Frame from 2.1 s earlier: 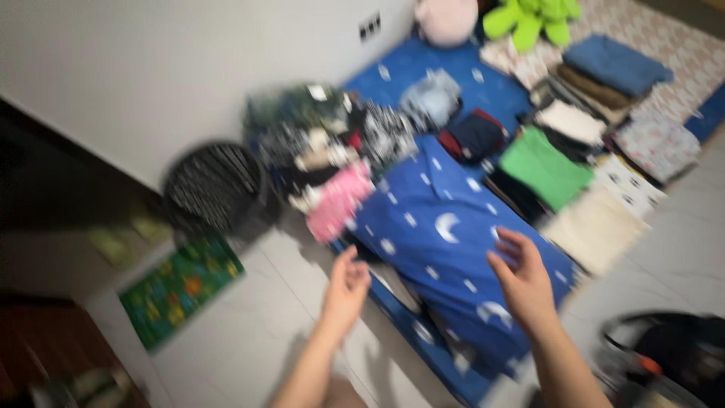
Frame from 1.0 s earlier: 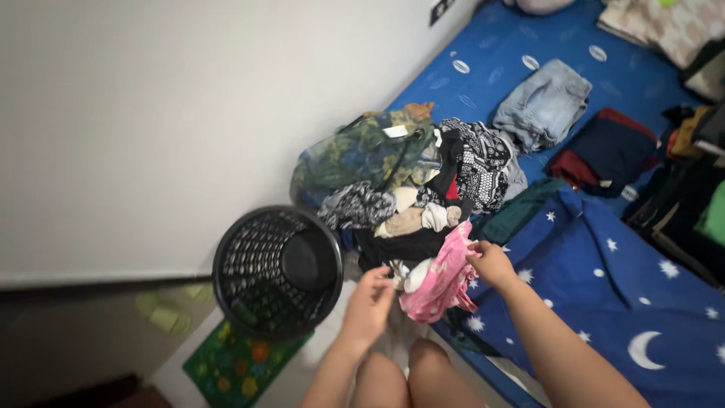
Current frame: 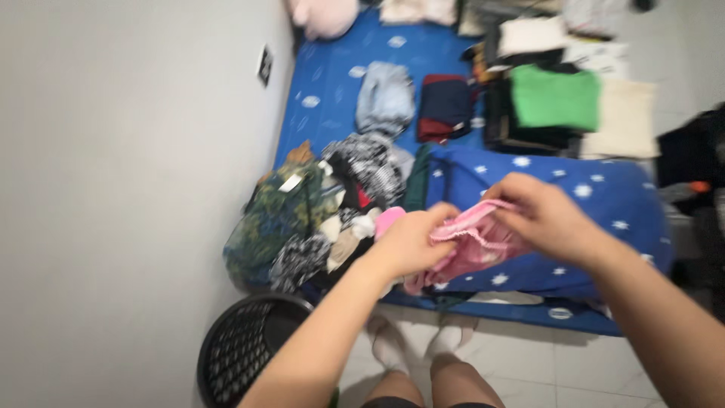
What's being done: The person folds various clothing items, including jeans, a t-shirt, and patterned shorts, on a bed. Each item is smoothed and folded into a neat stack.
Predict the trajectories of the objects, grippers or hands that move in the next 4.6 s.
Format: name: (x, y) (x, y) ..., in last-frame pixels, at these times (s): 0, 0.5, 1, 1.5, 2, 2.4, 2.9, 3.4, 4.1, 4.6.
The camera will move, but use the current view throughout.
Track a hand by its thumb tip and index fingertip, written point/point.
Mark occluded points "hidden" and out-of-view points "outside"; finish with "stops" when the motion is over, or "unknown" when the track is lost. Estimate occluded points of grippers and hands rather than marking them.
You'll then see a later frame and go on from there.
pink patterned shorts: (470, 246) (584, 208) (580, 233) (615, 214) (571, 210) (540, 213) (562, 193) (572, 174) (529, 211) (505, 212)
left hand: (450, 247)/(457, 220) (525, 197)/(550, 179) (484, 191)/(491, 166) (478, 115)/(466, 125) (637, 160)/(627, 130) (644, 167)/(643, 137) (565, 151)/(553, 123) (590, 113)/(608, 70) (529, 237)/(528, 234) (485, 202)/(473, 198)
right hand: (500, 216)/(490, 207) outside outside outside (686, 129)/(648, 137) (628, 193)/(658, 138) (663, 191)/(665, 173) (706, 142)/(715, 108) (601, 247)/(585, 239) (557, 222)/(555, 219)

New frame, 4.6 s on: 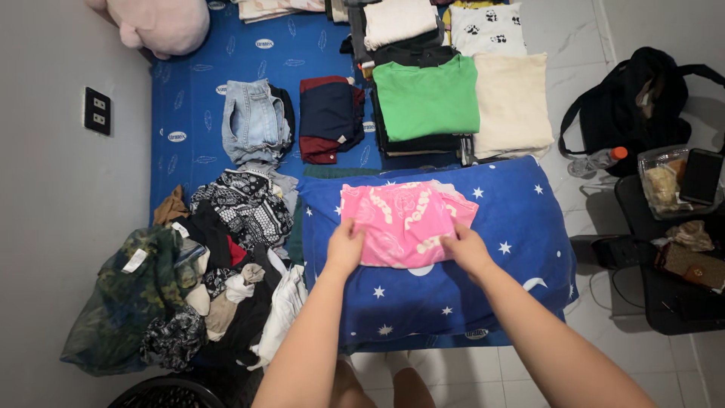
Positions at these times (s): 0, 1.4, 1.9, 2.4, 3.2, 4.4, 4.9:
pink patterned shorts: (406, 223) (440, 224) stops
black and white elephant-print pants: (247, 206) (239, 201) (218, 232) (74, 267) outside outside outside
left hand: (366, 232)/(357, 224) (244, 263)/(236, 251) (242, 269)/(220, 240) (133, 261)/(120, 236) unknown
right hand: (445, 240)/(448, 233) (282, 230)/(281, 210) (253, 235)/(257, 234) (162, 247)/(150, 211) outside unknown

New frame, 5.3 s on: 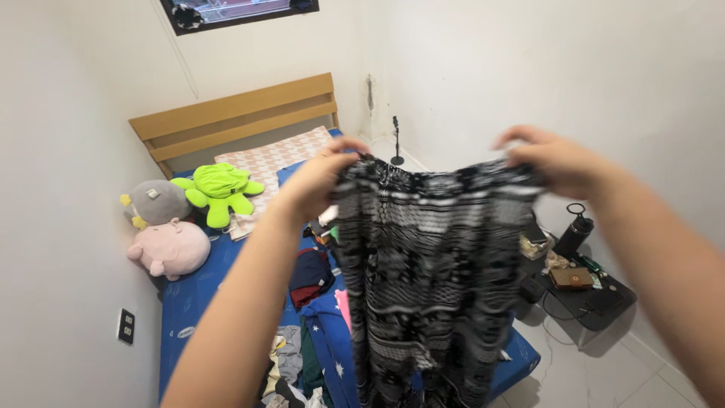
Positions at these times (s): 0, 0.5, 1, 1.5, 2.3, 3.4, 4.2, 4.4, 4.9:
black and white elephant-print pants: (431, 283) (394, 299) (399, 282) (419, 260) (414, 242) (397, 315) (374, 231) (376, 230) (380, 231)
left hand: (366, 159)/(371, 153) (410, 211)/(403, 193) (387, 199)/(382, 171) (394, 179)/(391, 164) (387, 183)/(386, 157) (335, 265)/(343, 258) (303, 183)/(287, 170) (304, 181)/(268, 165) (323, 195)/(322, 182)
right hand: (508, 161)/(496, 155) (416, 222)/(410, 185) (450, 180)/(446, 174) (461, 147)/(446, 124) (468, 133)/(453, 142) (443, 235)/(424, 234) (421, 150)/(419, 147) (427, 146)/(432, 124) (421, 164)/(417, 154)

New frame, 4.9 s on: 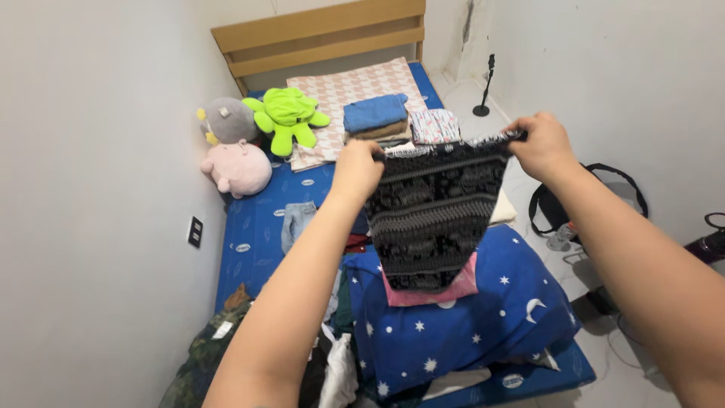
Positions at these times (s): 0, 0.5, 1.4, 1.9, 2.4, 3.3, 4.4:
black and white elephant-print pants: (433, 213) (445, 197) (427, 259) (429, 262) (427, 263) (431, 254) (438, 259)
left hand: (378, 158)/(381, 143) (400, 232)/(400, 219) (400, 250)/(403, 253) (394, 254)/(402, 258) (390, 264)/(385, 261) (400, 255)/(386, 241) (301, 291)/(296, 282)
right hand: (506, 144)/(505, 130) (529, 212)/(524, 202) (458, 242)/(454, 249) (466, 245)/(465, 248) (464, 254)/(470, 258) (451, 245)/(457, 225) (326, 268)/(322, 260)

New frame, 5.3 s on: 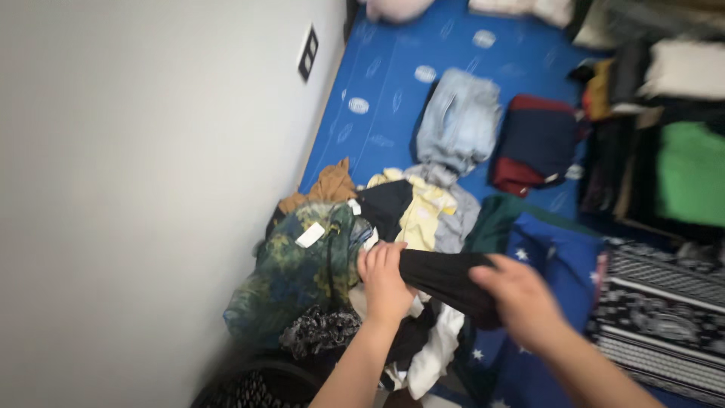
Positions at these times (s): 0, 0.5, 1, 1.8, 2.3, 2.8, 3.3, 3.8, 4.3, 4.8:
black shorts with red panel: (447, 281) outside outside outside outside outside outside outside outside outside
left hand: (415, 279)/(405, 246) (487, 300)/(481, 265) (547, 398)/(573, 341) outside outside outside outside outside unknown
right hand: (486, 269)/(467, 268) outside outside outside outside outside outside outside outside outside

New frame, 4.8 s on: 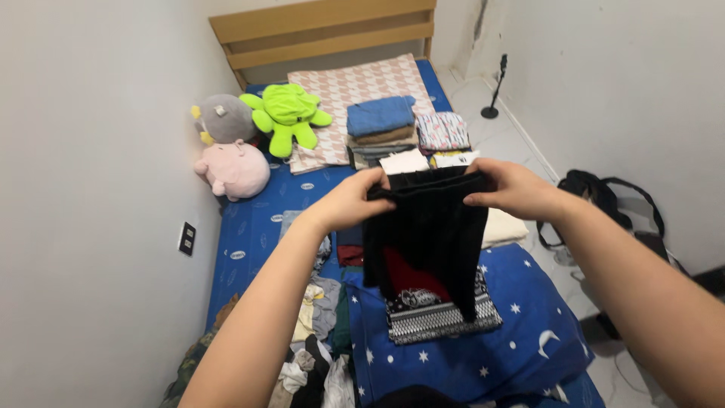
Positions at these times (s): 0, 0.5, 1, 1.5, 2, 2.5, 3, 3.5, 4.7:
black shorts with red panel: (425, 238) (441, 226) (443, 288) (444, 289) (452, 293) stops
pale yellow shorts: (307, 312) (307, 312) (307, 312) (307, 312) (307, 312) (318, 294) (294, 291) (292, 261) (295, 307)
left hand: (390, 206)/(385, 191) (412, 264)/(426, 238) (417, 284)/(421, 277) (410, 291)/(403, 274) (336, 320)/(333, 311) (287, 320)/(281, 310) (297, 319)/(275, 294) (266, 272)/(272, 258) (264, 226)/(269, 222)
right hand: (468, 202)/(465, 185) (498, 248)/(472, 230) (482, 288)/(468, 282) (475, 280)/(480, 274) (360, 275)/(356, 268) (317, 302)/(321, 290) (293, 307)/(296, 302) (298, 250)/(292, 236) (273, 228)/(267, 222)

